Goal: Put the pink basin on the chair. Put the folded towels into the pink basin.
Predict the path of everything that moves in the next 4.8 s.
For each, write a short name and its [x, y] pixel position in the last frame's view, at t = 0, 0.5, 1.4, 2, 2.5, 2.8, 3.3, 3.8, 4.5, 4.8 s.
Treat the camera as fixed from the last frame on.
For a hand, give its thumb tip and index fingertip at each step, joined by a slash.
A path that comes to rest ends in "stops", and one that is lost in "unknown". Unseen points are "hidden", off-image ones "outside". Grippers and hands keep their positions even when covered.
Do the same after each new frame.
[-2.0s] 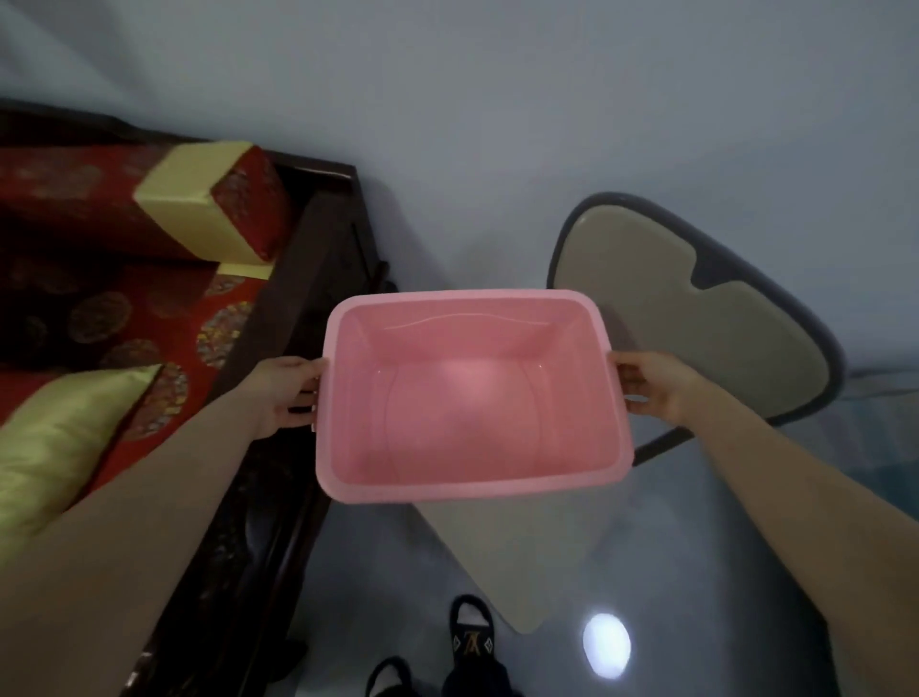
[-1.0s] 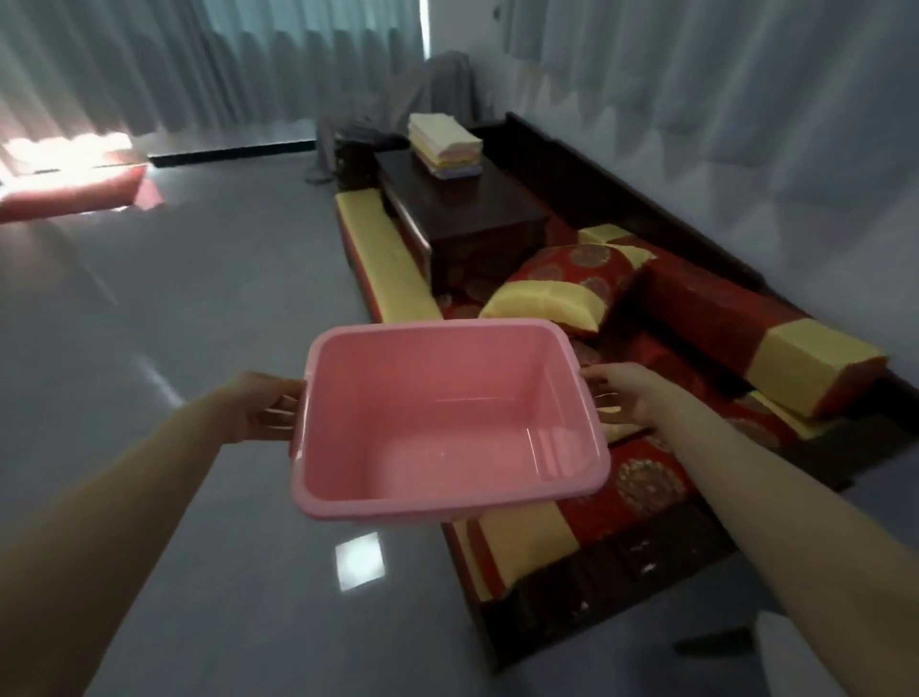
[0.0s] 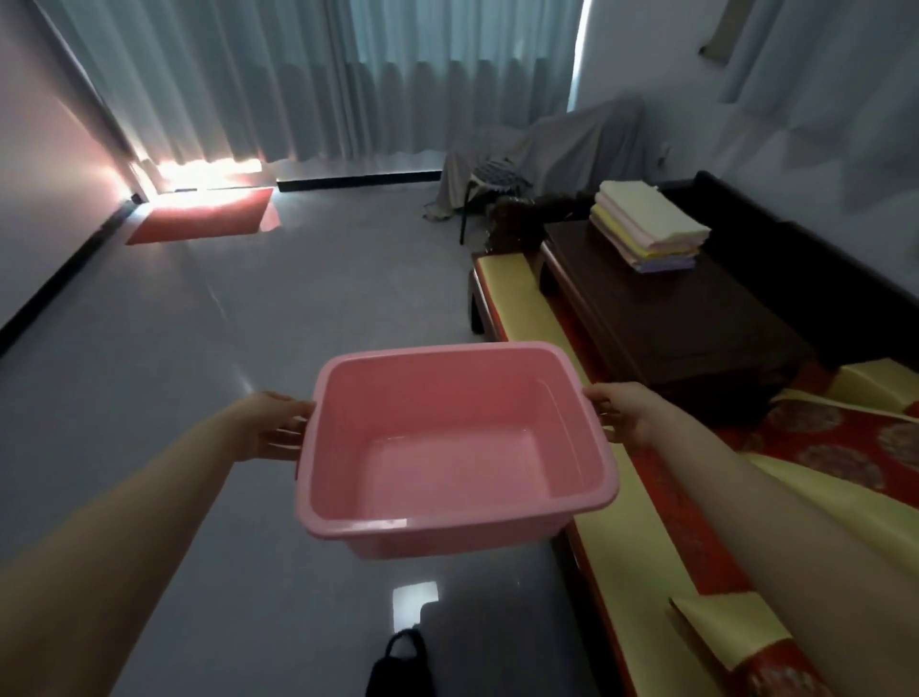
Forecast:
pink plastic basin: [454, 443] [497, 284] [660, 270] [674, 280] stops
stack of folded towels: [649, 224] [649, 224] [649, 224] [649, 224] [649, 224] [640, 228] [635, 243] [630, 232] [682, 149] [706, 173]
left hand: [321, 415]/[316, 425] [417, 227]/[412, 230] [632, 208]/[626, 213] [657, 198]/[650, 207] [654, 160]/[652, 166] [635, 178]/[631, 178] [631, 193]/[617, 213] [623, 186]/[614, 205] [660, 100]/[665, 129] [688, 123]/[688, 146]
right hand: [578, 398]/[578, 405] [596, 282]/[593, 284] [739, 299]/[733, 296] [777, 289]/[771, 289] [741, 186]/[739, 190] [685, 200]/[696, 213] [669, 229]/[665, 242] [663, 215]/[657, 240] [725, 137]/[746, 157] [754, 168]/[766, 183]

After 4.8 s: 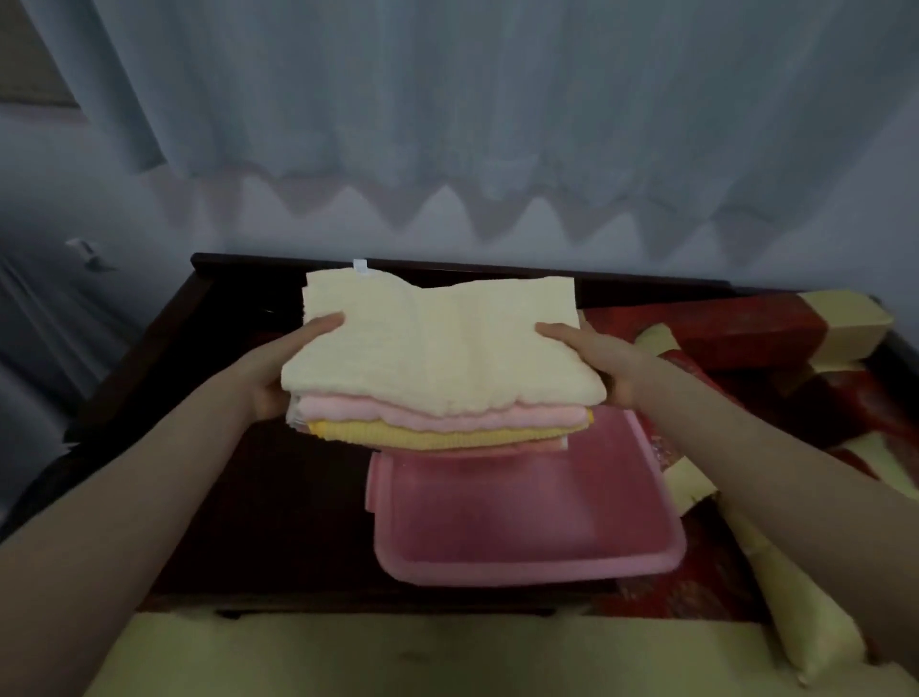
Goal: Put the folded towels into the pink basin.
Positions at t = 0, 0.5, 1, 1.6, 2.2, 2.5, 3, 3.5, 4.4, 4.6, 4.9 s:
pink plastic basin: [524, 496] [524, 496] [524, 496] [524, 496] [524, 496] [525, 486] [652, 519] outside outside outside outside
stack of folded towels: [442, 359] [544, 466] [524, 493] [521, 501] [523, 500] [523, 501] [641, 531] outside outside outside outside
left hand: [350, 319]/[360, 337] [479, 439]/[471, 459] [459, 478]/[438, 470] [479, 543]/[462, 450] [401, 431]/[382, 424] [409, 434]/[401, 453] [537, 427]/[525, 446] outside outside outside outside
right hand: [535, 329]/[538, 327] [600, 436]/[600, 426] [585, 474]/[598, 414] [609, 530]/[578, 464] [656, 428]/[653, 428] [648, 442]/[656, 453] [827, 541]/[829, 551] outside outside outside outside

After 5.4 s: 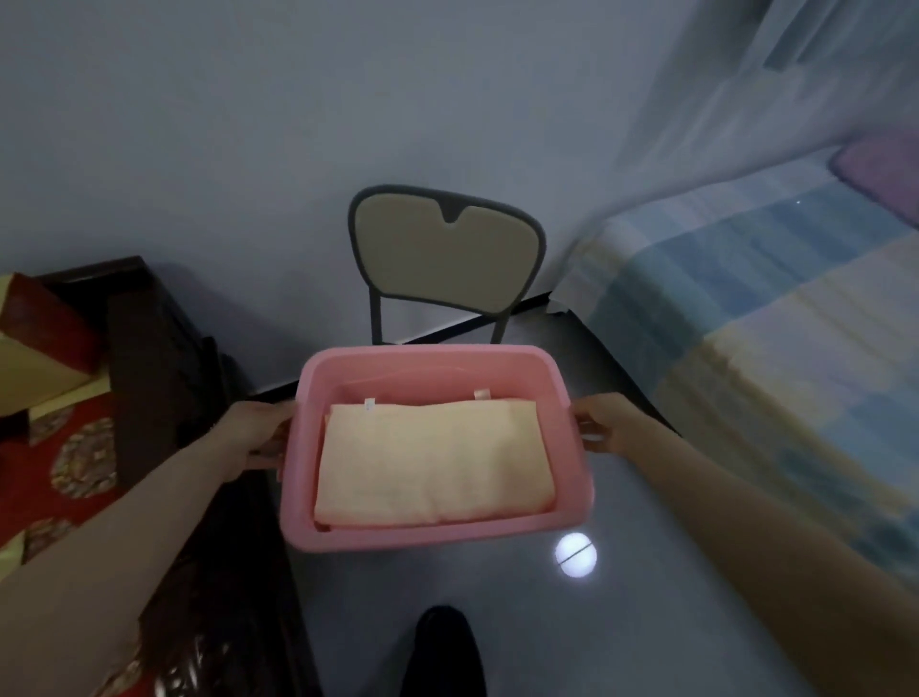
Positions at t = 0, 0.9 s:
pink plastic basin: [435, 447] [422, 386]
stack of folded towels: [434, 461] [423, 396]
left hand: [309, 405]/[306, 427] [340, 357]/[338, 369]
right hand: [572, 421]/[568, 417] [512, 377]/[510, 370]

